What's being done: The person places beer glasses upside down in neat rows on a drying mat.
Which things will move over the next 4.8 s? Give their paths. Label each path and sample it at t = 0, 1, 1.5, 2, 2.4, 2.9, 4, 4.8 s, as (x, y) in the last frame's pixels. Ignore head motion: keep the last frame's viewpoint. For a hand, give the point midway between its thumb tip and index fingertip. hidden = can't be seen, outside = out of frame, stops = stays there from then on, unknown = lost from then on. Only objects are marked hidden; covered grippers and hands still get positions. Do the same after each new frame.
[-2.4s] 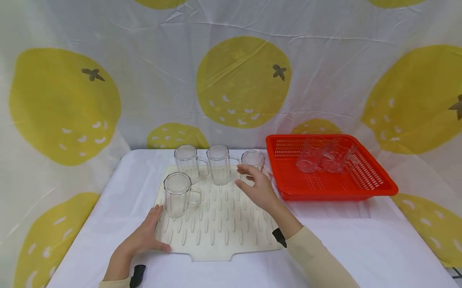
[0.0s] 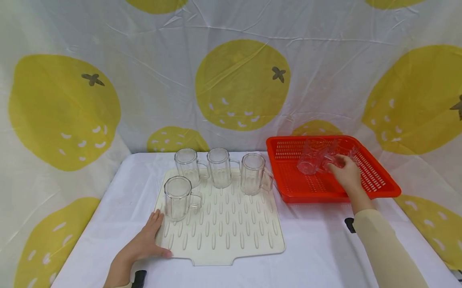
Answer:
clear beer glass with handle: (311, 158) (311, 157) (311, 159) (315, 161) (322, 158) (325, 154) (309, 144) (281, 153)
right hand: (340, 159) (331, 158) (329, 163) (333, 159) (342, 155) (346, 153) (331, 147) (304, 156)

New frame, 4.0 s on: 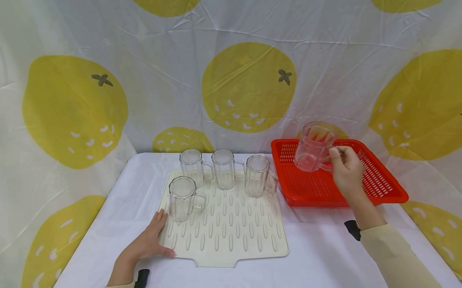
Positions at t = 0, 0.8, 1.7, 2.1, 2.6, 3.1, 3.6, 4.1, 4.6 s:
clear beer glass with handle: (314, 147) (286, 155) (256, 169) (245, 176) (229, 182) (228, 184) (229, 186) (226, 190) (221, 200)
right hand: (337, 151) (309, 159) (280, 172) (269, 178) (254, 185) (252, 186) (253, 189) (250, 196) (246, 206)

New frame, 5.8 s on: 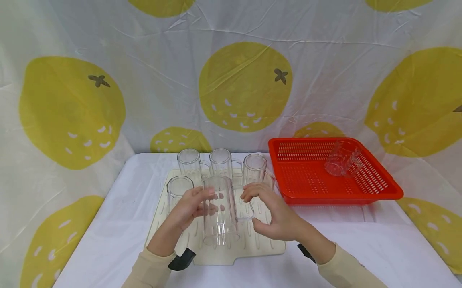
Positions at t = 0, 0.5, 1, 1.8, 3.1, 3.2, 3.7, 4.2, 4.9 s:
clear beer glass with handle: (219, 211) (225, 218) (225, 215) (226, 207) (215, 198) stops
left hand: (218, 192) (227, 198) (226, 200) (227, 200) (220, 190) (220, 190) (219, 186) (218, 186) (200, 205)
right hand: (253, 211) (258, 201) (254, 195) (250, 200) (235, 195) (234, 195) (234, 193) (236, 192) (251, 191)

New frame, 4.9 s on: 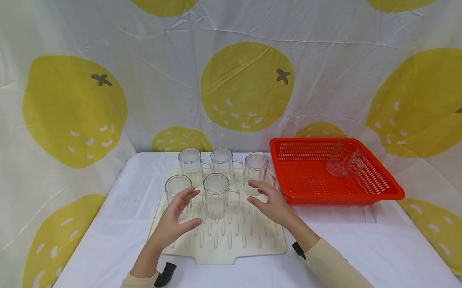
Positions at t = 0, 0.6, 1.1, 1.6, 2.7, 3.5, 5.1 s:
left hand: (201, 204) (175, 213) (171, 218) (175, 221) (177, 231) unknown
right hand: (252, 191) (282, 182) (307, 175) (330, 172) (366, 163) (367, 161) (358, 164)

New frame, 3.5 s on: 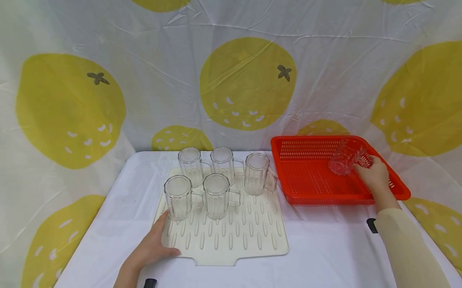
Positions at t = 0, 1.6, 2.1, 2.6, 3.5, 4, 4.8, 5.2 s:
clear beer glass with handle: (346, 158) (344, 159) (340, 159) (339, 155) (336, 147) (329, 146) (313, 148) (302, 154)
right hand: (371, 160) (363, 163) (360, 160) unknown

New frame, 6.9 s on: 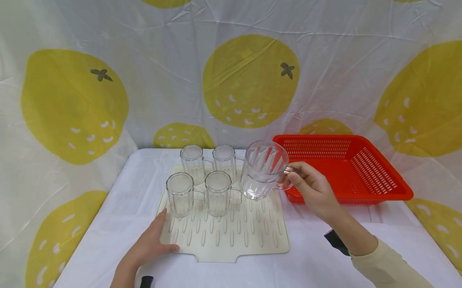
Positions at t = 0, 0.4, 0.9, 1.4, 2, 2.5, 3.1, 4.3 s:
clear beer glass with handle: (263, 170) (261, 174) (256, 185) (251, 194) (245, 205) (248, 207) (248, 206) (255, 211)
left hand: (177, 230) (195, 229) (235, 204) (236, 193) (242, 181) (245, 186) (241, 186) (253, 197)
right hand: (291, 175) (289, 179) (282, 191) (278, 201) (274, 220) (276, 223) (290, 206) (286, 195)

